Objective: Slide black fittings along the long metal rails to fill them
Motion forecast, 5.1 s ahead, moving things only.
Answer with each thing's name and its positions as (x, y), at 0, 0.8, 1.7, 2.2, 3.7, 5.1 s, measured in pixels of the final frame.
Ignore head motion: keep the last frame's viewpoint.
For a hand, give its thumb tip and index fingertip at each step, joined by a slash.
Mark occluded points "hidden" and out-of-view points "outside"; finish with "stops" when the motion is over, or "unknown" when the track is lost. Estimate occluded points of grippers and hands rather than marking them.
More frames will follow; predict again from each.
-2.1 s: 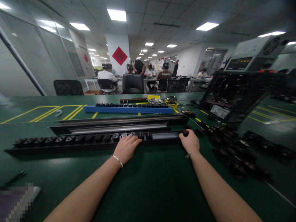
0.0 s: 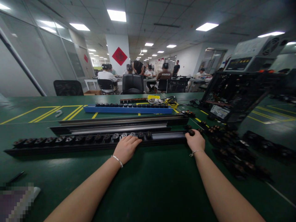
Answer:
small black socket fitting: (191, 133) (195, 133) (207, 136) (208, 134) hidden hidden
small black socket fitting: (149, 135) (149, 135) (149, 135) (149, 135) (153, 136) (156, 136)
right hand: (187, 133)/(190, 131) (190, 133)/(195, 132) (202, 136)/(207, 135) (204, 134)/(208, 131) (149, 136)/(151, 135) (154, 136)/(156, 133)

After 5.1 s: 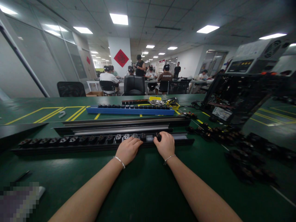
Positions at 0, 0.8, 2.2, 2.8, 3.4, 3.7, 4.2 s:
small black socket fitting: (158, 137) (160, 137) (165, 137) (165, 136) (167, 136) stops
right hand: (156, 137)/(158, 135) (158, 137)/(160, 135) (162, 137)/(164, 137) (163, 137)/(165, 138) (165, 137)/(168, 138) (166, 137)/(169, 138) (168, 137)/(170, 138)

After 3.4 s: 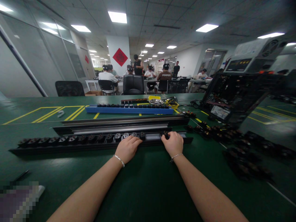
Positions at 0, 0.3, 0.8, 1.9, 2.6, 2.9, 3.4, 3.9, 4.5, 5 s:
small black socket fitting: (166, 135) (168, 135) (169, 135) (172, 134) (174, 134) (175, 134) (176, 135) (177, 134) (179, 135) (180, 135)
right hand: (164, 135)/(167, 137) (165, 135)/(168, 137) (167, 135)/(169, 137) (170, 135)/(172, 136) (172, 135)/(174, 136) (173, 134)/(174, 136) (173, 135)/(175, 136) (174, 135)/(177, 136) (176, 135)/(179, 136) (178, 135)/(180, 136)

